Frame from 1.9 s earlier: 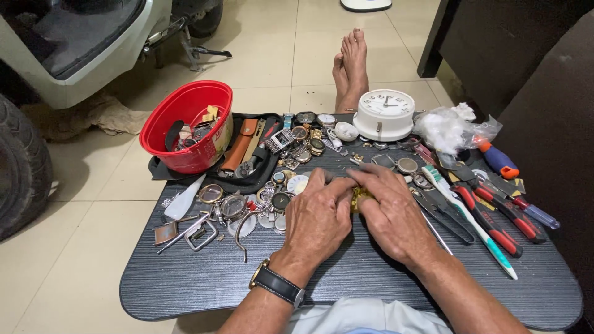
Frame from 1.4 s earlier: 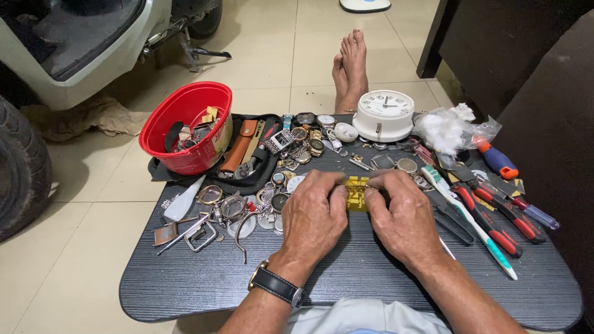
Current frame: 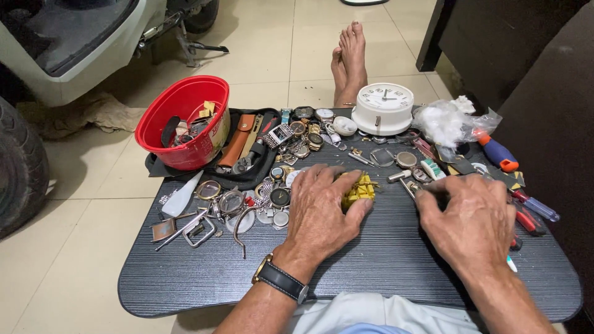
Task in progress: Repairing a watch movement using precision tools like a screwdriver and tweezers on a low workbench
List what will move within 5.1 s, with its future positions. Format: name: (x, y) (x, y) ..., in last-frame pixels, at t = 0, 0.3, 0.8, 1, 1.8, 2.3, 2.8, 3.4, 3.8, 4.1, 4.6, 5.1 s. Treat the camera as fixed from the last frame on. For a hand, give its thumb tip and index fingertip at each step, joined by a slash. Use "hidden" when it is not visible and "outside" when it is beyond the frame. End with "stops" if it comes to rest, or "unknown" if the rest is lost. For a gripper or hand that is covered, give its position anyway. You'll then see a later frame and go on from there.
small metal watchmaker's hammer: (407, 188) (406, 189) (415, 173) (417, 177) (411, 173) (398, 176) (381, 155) (394, 174) stops
small steel pin punch: (332, 142) (332, 142) (332, 142) (332, 142) (336, 138) (327, 161) (343, 163) (333, 162) (345, 165) (346, 165) (346, 166) (320, 164)
left hand: (368, 204)/(361, 174) (374, 204)/(356, 175) (353, 180)/(347, 167) (337, 161)/(343, 156) (323, 152)/(339, 147) (338, 160)/(340, 155) (343, 166)/(346, 163) (335, 165)/(338, 164) (346, 168)/(347, 166) (347, 170)/(347, 168) (349, 172)/(349, 169) (318, 164)/(326, 164)
right hand: (420, 194)/(428, 191) (415, 201)/(425, 208) (424, 189)/(432, 194) (422, 191)/(420, 186) (402, 183)/(410, 174) (377, 186)/(394, 175) (385, 163)/(380, 167) (385, 184)/(391, 180) (386, 184)/(393, 180) (385, 184)/(393, 180) (387, 182)/(393, 180) (381, 181)/(391, 179)

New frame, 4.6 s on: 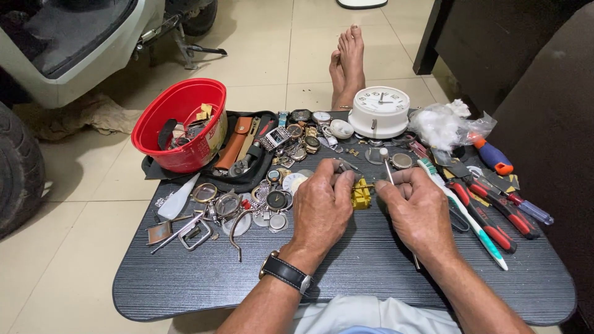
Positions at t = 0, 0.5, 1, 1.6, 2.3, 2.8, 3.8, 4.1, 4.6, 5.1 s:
small steel pin punch: (342, 168) (316, 166) (311, 168) (315, 169) stops
wristwatch with thin gold metal band: (363, 187) (363, 187) (363, 187) (363, 187) (346, 188) stops
left hand: (345, 173)/(345, 171) (314, 165)/(322, 166) (311, 170)/(318, 170) (317, 171)/(323, 171) stops
right hand: (382, 184)/(388, 181) (377, 182)/(386, 180) (374, 182)/(383, 180) stops

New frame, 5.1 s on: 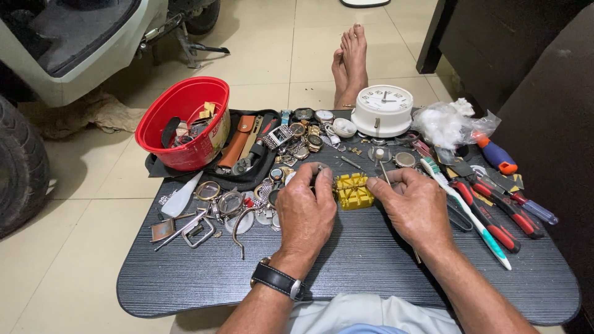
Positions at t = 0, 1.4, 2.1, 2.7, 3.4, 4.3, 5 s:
small metal watchmaker's hammer: (385, 176) (361, 167) (353, 171) (366, 151) (359, 152) (357, 162) (354, 159)
small steel pin punch: (320, 168) (340, 172) (341, 176) (342, 171) (345, 172) hidden hidden
left hand: (320, 170)/(326, 169) (342, 178)/(342, 175) (341, 181)/(344, 173) (344, 179)/(344, 174) (346, 181)/(345, 175) (341, 184)/(347, 184) (344, 197)/(339, 197)
right hand: (374, 182)/(381, 180) (370, 180)/(366, 183) (362, 184)/(362, 179) (375, 166)/(373, 166) (369, 167)/(368, 166) (341, 170)/(345, 165) (347, 168)/(347, 175)

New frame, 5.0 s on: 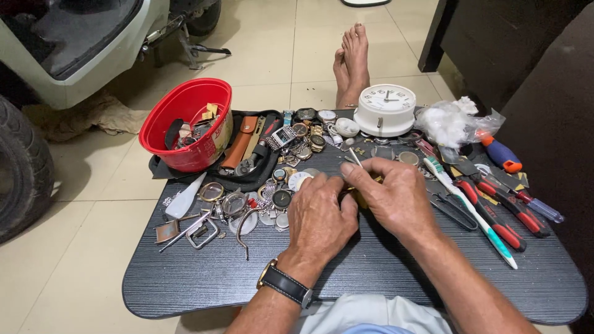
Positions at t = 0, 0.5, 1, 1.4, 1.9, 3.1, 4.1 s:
yellow plastic watch band holder block: (360, 199) (363, 196) (365, 194) (362, 189) (374, 188) (384, 191) (382, 191)
small metal watchmaker's hammer: (356, 160) (350, 165) (376, 161) (369, 156) (400, 157) (417, 193) (415, 171)
wristwatch with thin gold metal band: (351, 188) (354, 189) (358, 189) (359, 187) (368, 187) (386, 187) (389, 188)
left hand: (347, 198)/(342, 197) (346, 204)/(343, 201) (348, 196)/(347, 193) (354, 196)/(349, 198) (358, 196)/(354, 191) (366, 190)/(366, 182) (369, 201)/(382, 179)
right hand: (349, 168)/(349, 175) (345, 176)/(353, 180) (362, 161)/(364, 174) (361, 162)/(357, 171) (388, 158)/(381, 174) (396, 168)/(396, 179) (394, 181)/(401, 185)

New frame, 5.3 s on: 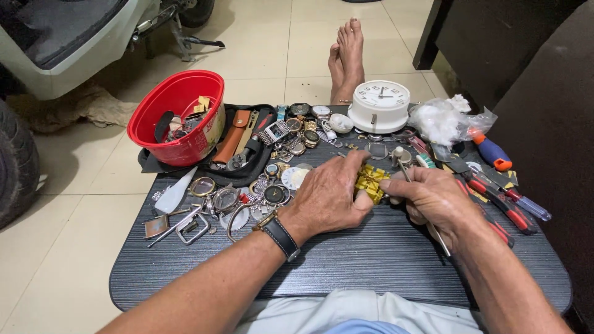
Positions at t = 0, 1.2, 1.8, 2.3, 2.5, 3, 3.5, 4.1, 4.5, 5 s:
small metal watchmaker's hammer: (407, 176) (411, 179) (404, 178) (404, 173) (406, 172) (411, 173) (427, 179) (416, 176) (419, 176) (417, 181)
wristwatch with thin gold metal band: (373, 178) (379, 181) (379, 180) (379, 179) (379, 179) (381, 180) (391, 183) (394, 186) (390, 183) (383, 181)
left hand: (364, 194)/(369, 156) (359, 187)/(362, 159) (362, 188)/(367, 165) (361, 186)/(358, 148) (370, 197)/(357, 143) (371, 196)/(354, 143) (367, 174)/(361, 147) (386, 184)/(385, 184) (388, 189)/(386, 180) (335, 167)/(332, 170)
right hand: (382, 184)/(389, 185) (398, 194)/(400, 197) (388, 190)/(389, 191) (391, 183)/(393, 183) (395, 183)/(395, 186) (397, 185)/(398, 187) (403, 170)/(406, 174) (400, 164)/(397, 175) (397, 173)/(399, 176) (395, 191)/(396, 173)

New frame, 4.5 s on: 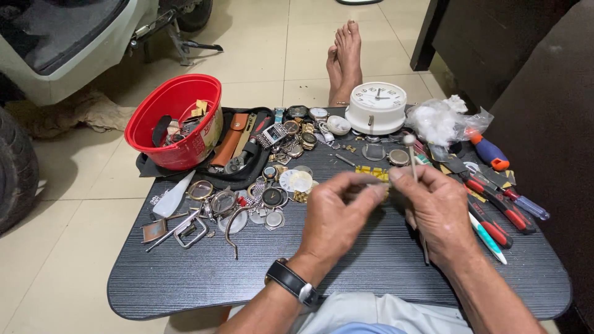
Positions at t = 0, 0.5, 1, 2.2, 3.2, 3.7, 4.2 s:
small steel pin punch: hidden (323, 178) (323, 164) (348, 195) hidden hidden (353, 174)
wristwatch with thin gold metal band: (387, 184) (380, 182) (381, 182) (381, 182) (379, 175) stops
left hand: (384, 190)/(382, 181) (331, 168)/(328, 171) (329, 161)/(320, 150) (367, 189)/(355, 182) (369, 191)/(356, 177) (355, 186)/(352, 176) (342, 158)/(333, 150)
right hand: (393, 174)/(396, 177) (392, 192)/(393, 174) (393, 190)/(392, 176) (391, 187)/(393, 173) (388, 186)/(390, 177) (389, 182)/(391, 171) (384, 183)/(389, 173)

